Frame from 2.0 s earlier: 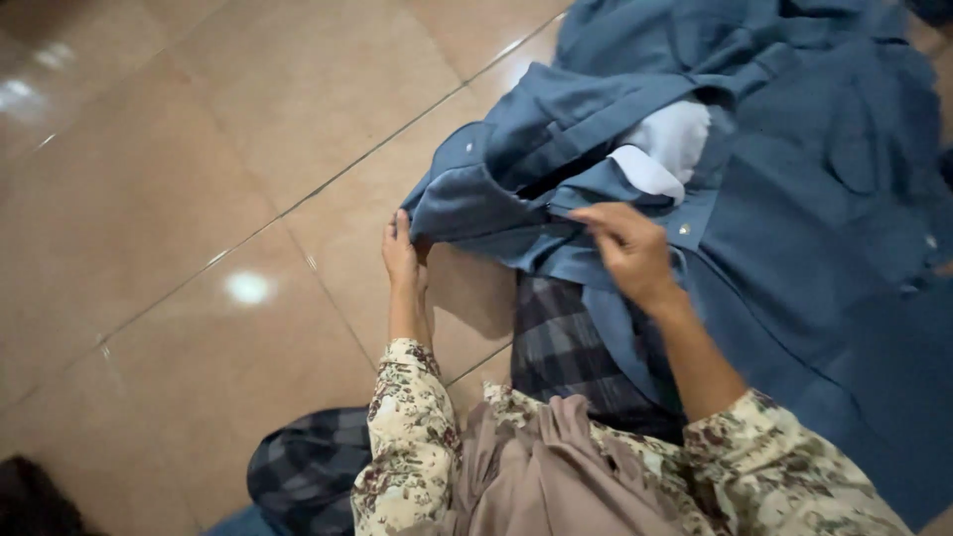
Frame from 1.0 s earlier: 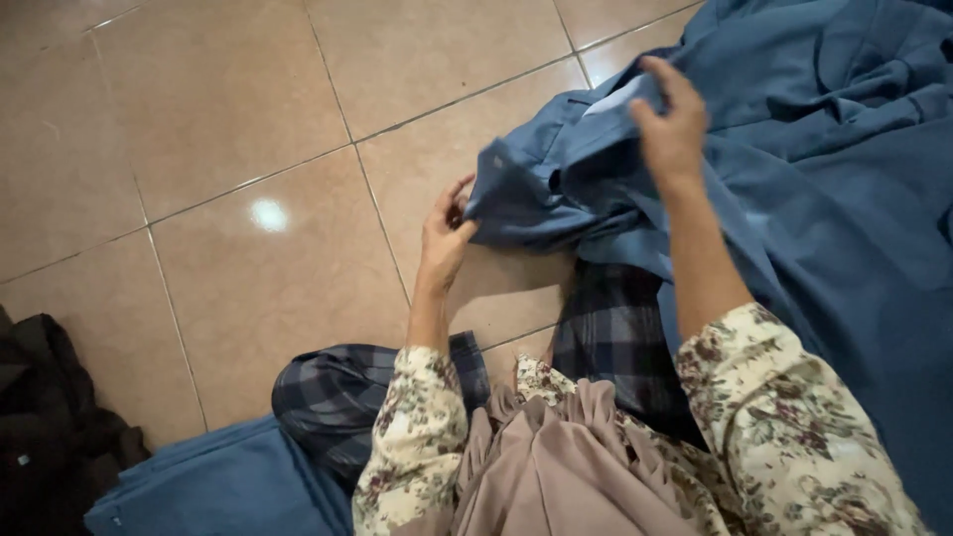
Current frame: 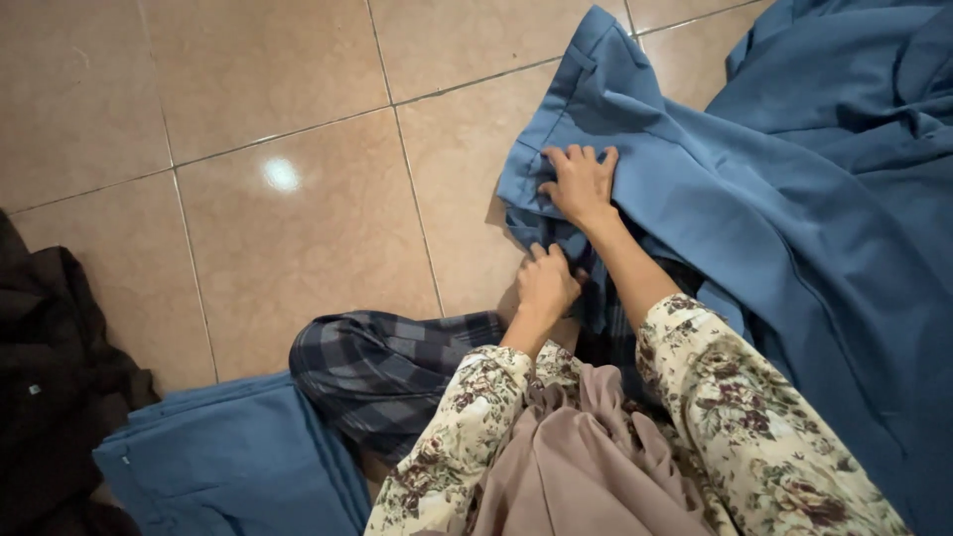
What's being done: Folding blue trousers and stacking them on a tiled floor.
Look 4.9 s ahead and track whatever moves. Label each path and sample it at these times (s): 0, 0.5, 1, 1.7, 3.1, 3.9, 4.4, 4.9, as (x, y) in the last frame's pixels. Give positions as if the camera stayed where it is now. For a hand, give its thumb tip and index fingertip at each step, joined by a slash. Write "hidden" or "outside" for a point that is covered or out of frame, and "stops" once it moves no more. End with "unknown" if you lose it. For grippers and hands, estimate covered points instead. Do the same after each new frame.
blue trousers: (707, 208) (703, 201) (691, 198) (674, 213) (553, 203) (544, 220) (542, 216) (458, 209)
left hand: (583, 274)/(553, 254) (442, 205)/(446, 213) (431, 202)/(439, 206) (383, 208)/(416, 213) (288, 259)/(292, 283) (361, 261)/(365, 268) (436, 228)/(454, 237) (278, 246)/(303, 245)
right hand: (543, 191)/(550, 153) (581, 84)/(588, 69) (548, 95)/(528, 95) (433, 255)/(419, 229) (491, 233)/(484, 241) (488, 283)/(487, 281) (484, 269)/(484, 267) (504, 271)/(503, 272)

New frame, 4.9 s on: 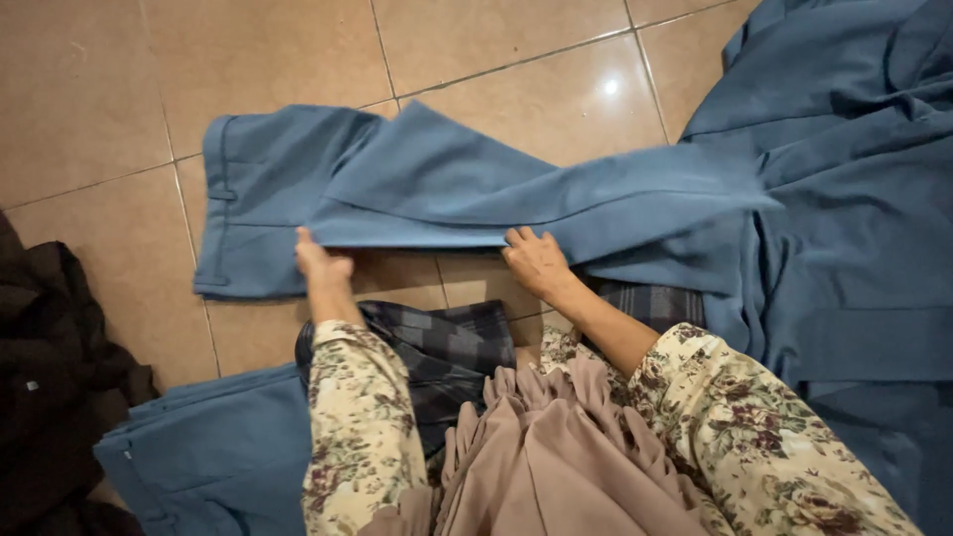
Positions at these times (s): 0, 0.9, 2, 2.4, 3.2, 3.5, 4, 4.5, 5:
blue trousers: (469, 194) (395, 204) (345, 168) (336, 145) (388, 190) (377, 191) (378, 192) (383, 190) (385, 198)
left hand: (290, 228)/(314, 228) (424, 251)/(454, 267) (270, 157)/(289, 173) (264, 187)/(277, 190) (348, 231)/(355, 253) (326, 227)/(328, 236) (333, 239)/(305, 242) (320, 241)/(310, 261) (491, 220)/(475, 192)
right hand: (515, 255)/(513, 255) (514, 222)/(519, 221) (601, 138)/(585, 137) (572, 84)/(563, 94) (618, 235)/(611, 219) (592, 263)/(594, 240) (590, 250)/(592, 240) (597, 240)/(593, 244) (535, 225)/(538, 186)

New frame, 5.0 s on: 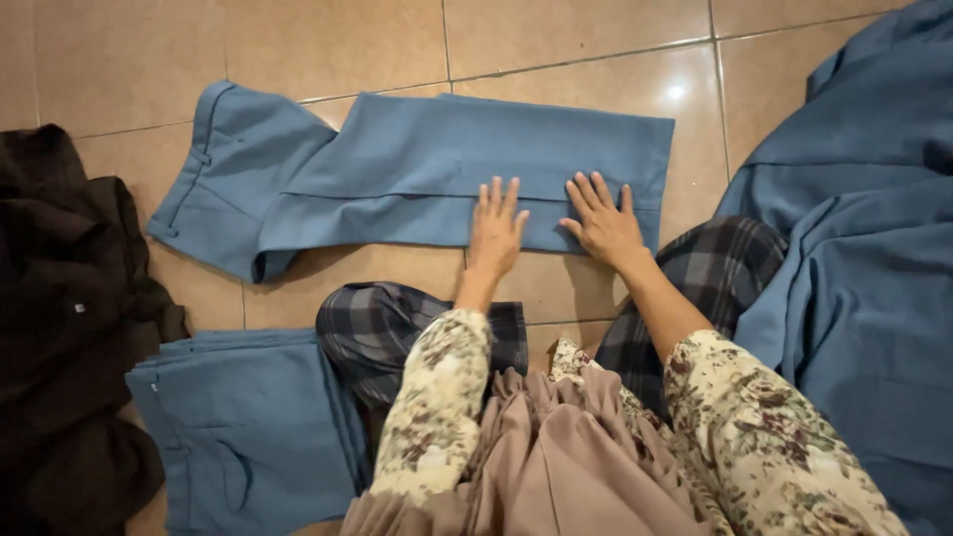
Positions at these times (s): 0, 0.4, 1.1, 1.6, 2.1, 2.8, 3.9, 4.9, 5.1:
blue trousers: (417, 176) (414, 169) (407, 170) (397, 169) (457, 176) (416, 184) (416, 180) (407, 182) (407, 181)
left hand: (518, 210)/(506, 181) (439, 196)/(414, 174) (462, 190)/(440, 165) (468, 188)/(449, 165) (546, 191)/(527, 163) (523, 207)/(526, 186) (424, 205)/(404, 192) stops
right hand: (561, 221)/(569, 184) (561, 223)/(571, 185) (605, 193)/(617, 167) (618, 193)/(644, 182) (747, 159)/(740, 151) (530, 199)/(561, 134) (615, 120)/(622, 103) (605, 111)/(607, 121) (601, 113)/(603, 113)

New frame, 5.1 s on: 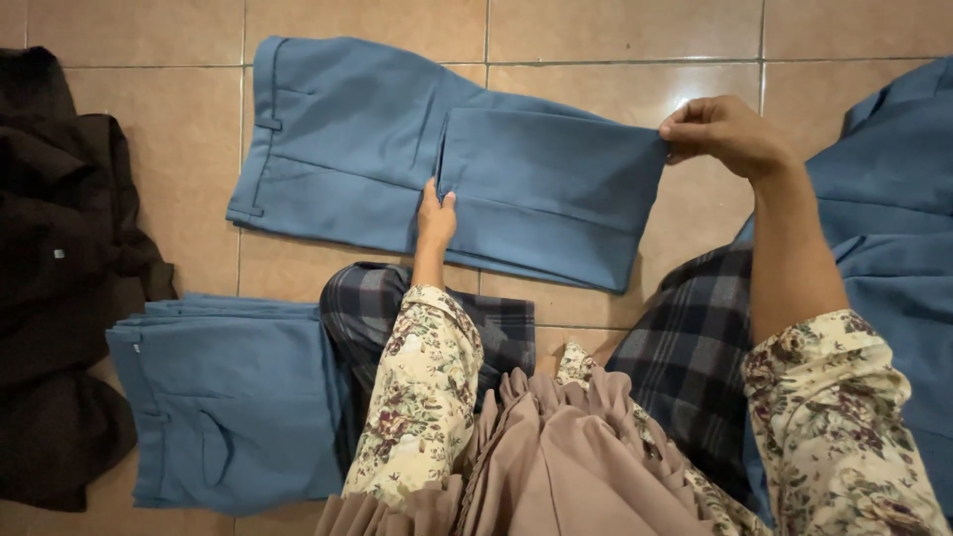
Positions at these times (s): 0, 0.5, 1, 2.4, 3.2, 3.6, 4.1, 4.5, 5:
blue trousers: (447, 171) (447, 165) (446, 173) (566, 188) (546, 188) (550, 187) (560, 176) (557, 174) (567, 165)
left hand: (449, 198)/(435, 179) (447, 192)/(431, 175) (444, 190)/(433, 167) (641, 317)/(623, 290) (524, 260)/(522, 259) (452, 214)/(428, 192) (594, 232)/(571, 184) (646, 286)/(636, 235) (644, 283)/(634, 236)
right hand: (663, 135)/(663, 135) (679, 145)/(679, 127) (623, 210)/(636, 207) (604, 149)/(624, 127) (540, 205)/(539, 188) (643, 234)/(642, 226) (689, 156)/(691, 148) (677, 135)/(679, 127) (701, 104)/(702, 101)

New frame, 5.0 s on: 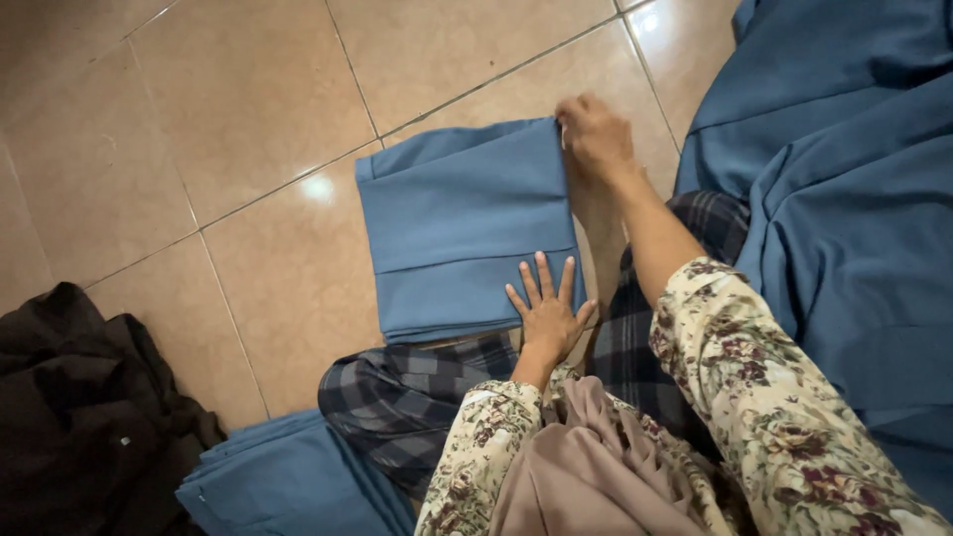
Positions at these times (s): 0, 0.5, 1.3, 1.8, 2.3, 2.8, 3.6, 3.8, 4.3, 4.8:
blue trousers: (468, 228) (467, 228) (480, 222) (471, 225) (473, 227) (479, 224) (410, 270) (444, 249) (465, 208) (484, 193)
left hand: (594, 303)/(567, 260) (593, 305)/(565, 263) (597, 309)/(576, 267) (485, 260)/(455, 234) (409, 278)/(372, 265) (428, 283)/(402, 282) (355, 272)/(366, 281) (420, 220)/(395, 227) (491, 294)/(495, 292) (428, 261)/(466, 252)
right hand: (562, 118)/(562, 115) (552, 147)/(556, 119) (536, 181)/(534, 149) (499, 230)/(494, 197) (509, 240)/(507, 209) (516, 252)/(519, 210) (510, 316)/(488, 292) (514, 290)/(504, 283) (522, 262)/(527, 250) (570, 217)/(561, 216)

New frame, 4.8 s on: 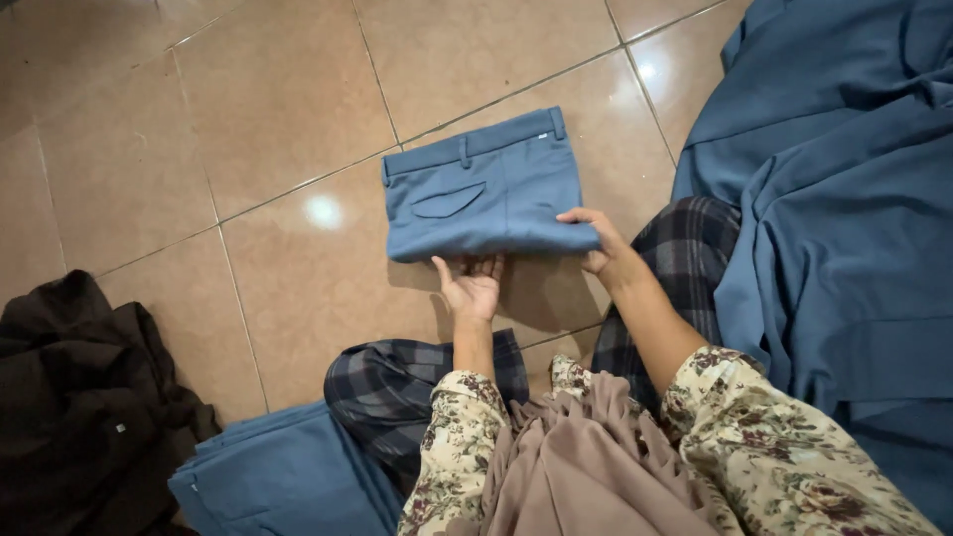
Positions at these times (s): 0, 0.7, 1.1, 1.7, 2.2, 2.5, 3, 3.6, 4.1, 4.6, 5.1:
blue trousers: (484, 194) (491, 215) (487, 226) (487, 226) (485, 230) (483, 232) (477, 236) (198, 492) outside outside outside
left hand: (428, 254)/(464, 248) (426, 290)/(430, 300) (481, 279)/(458, 254) (441, 263)/(412, 242) (413, 266)/(383, 254) (431, 258)/(399, 272) (421, 261)/(408, 268) outside outside outside (207, 487)/(167, 519)
right hand: (565, 218)/(557, 219) (575, 235)/(577, 223) (547, 227)/(553, 193) (524, 245)/(529, 212) (540, 233)/(530, 215) (551, 231)/(572, 200) (537, 246)/(550, 221) (243, 425)/(226, 397) (268, 503)/(233, 489) (258, 506)/(225, 498) (245, 434)/(223, 408)

